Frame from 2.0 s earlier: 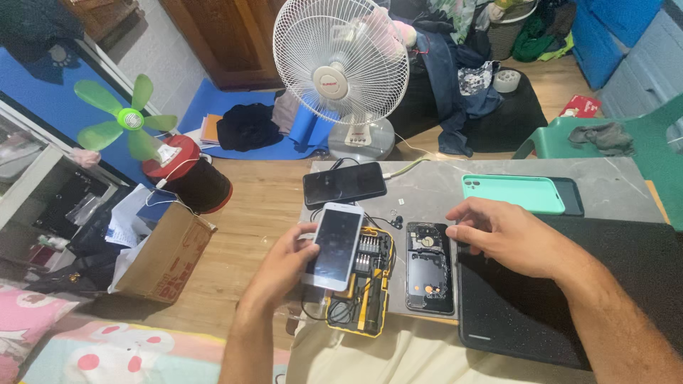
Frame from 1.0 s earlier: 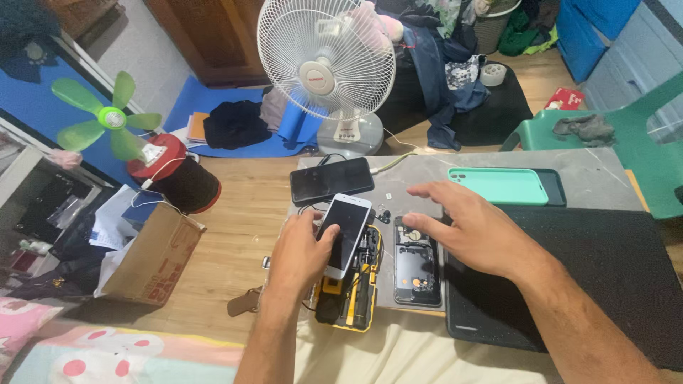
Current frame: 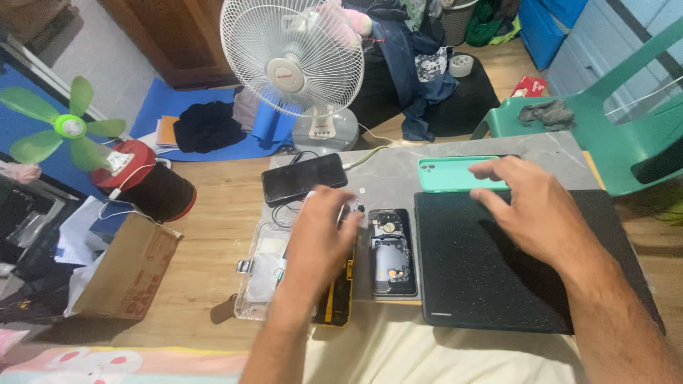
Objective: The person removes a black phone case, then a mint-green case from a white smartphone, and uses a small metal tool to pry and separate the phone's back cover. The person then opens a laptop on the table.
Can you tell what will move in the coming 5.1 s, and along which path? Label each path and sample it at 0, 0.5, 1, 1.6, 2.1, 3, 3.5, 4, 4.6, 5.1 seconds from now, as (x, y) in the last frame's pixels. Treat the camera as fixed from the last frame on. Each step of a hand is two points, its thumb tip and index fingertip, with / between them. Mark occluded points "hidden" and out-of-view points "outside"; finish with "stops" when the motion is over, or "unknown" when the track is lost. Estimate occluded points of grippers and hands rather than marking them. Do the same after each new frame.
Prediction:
mint-green phone case: (461, 174) (461, 174) (469, 163) (468, 161) (456, 158) stops
black phone case: (509, 159) (509, 159) hidden hidden (460, 178) (454, 177) stops
black Dell laptop: (528, 259) (528, 259) (528, 259) (528, 259) (528, 259) (513, 248) (507, 246) (505, 244) (518, 245) (520, 247)
left hand: (360, 216)/(351, 198) (436, 254)/(435, 222) (446, 271)/(446, 241) (439, 268)/(438, 236) (457, 316)/(446, 251) (468, 330)/(473, 273) (461, 327)/(468, 270) (457, 320)/(464, 265) (479, 317)/(482, 244) (484, 323)/(482, 248)
right hand: (477, 194)/(476, 171) (470, 194)/(468, 174) (477, 178)/(479, 173) (474, 178)/(473, 175) (491, 173)/(496, 163) (476, 179)/(506, 185) (465, 174)/(494, 181) (463, 170)/(498, 181) (529, 240)/(535, 214) (523, 279)/(538, 221)

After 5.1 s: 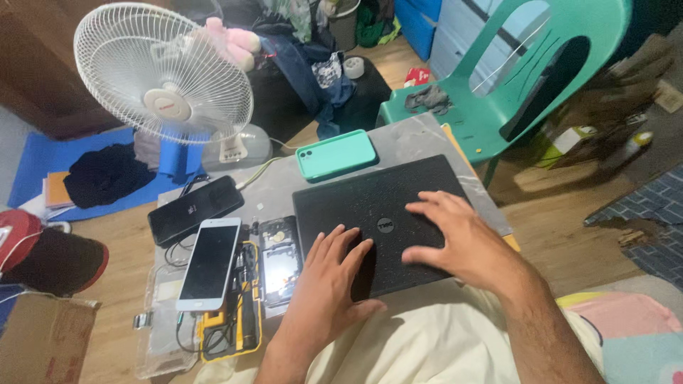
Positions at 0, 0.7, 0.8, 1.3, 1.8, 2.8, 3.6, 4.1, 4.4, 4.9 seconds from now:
black Dell laptop: (385, 227) (385, 227) (385, 227) (385, 227) (395, 232) (408, 237) (404, 224) (386, 195) (376, 181) (373, 178)
left hand: (382, 311)/(366, 242) (399, 314)/(377, 239) (404, 310)/(381, 239) (388, 315)/(376, 238) (390, 306)/(379, 237) (376, 262)/(371, 234) (370, 235)/(362, 202) (345, 137)/(334, 129) (338, 92)/(327, 84) (331, 80)/(321, 67)
right hand: (406, 261)/(409, 205) (424, 312)/(391, 235) (420, 312)/(388, 239) (424, 310)/(386, 240) (425, 300)/(392, 246) (409, 249)/(392, 208) (378, 295)/(366, 291) (371, 291)/(363, 290) (373, 291)/(374, 290) (374, 291)/(374, 288)

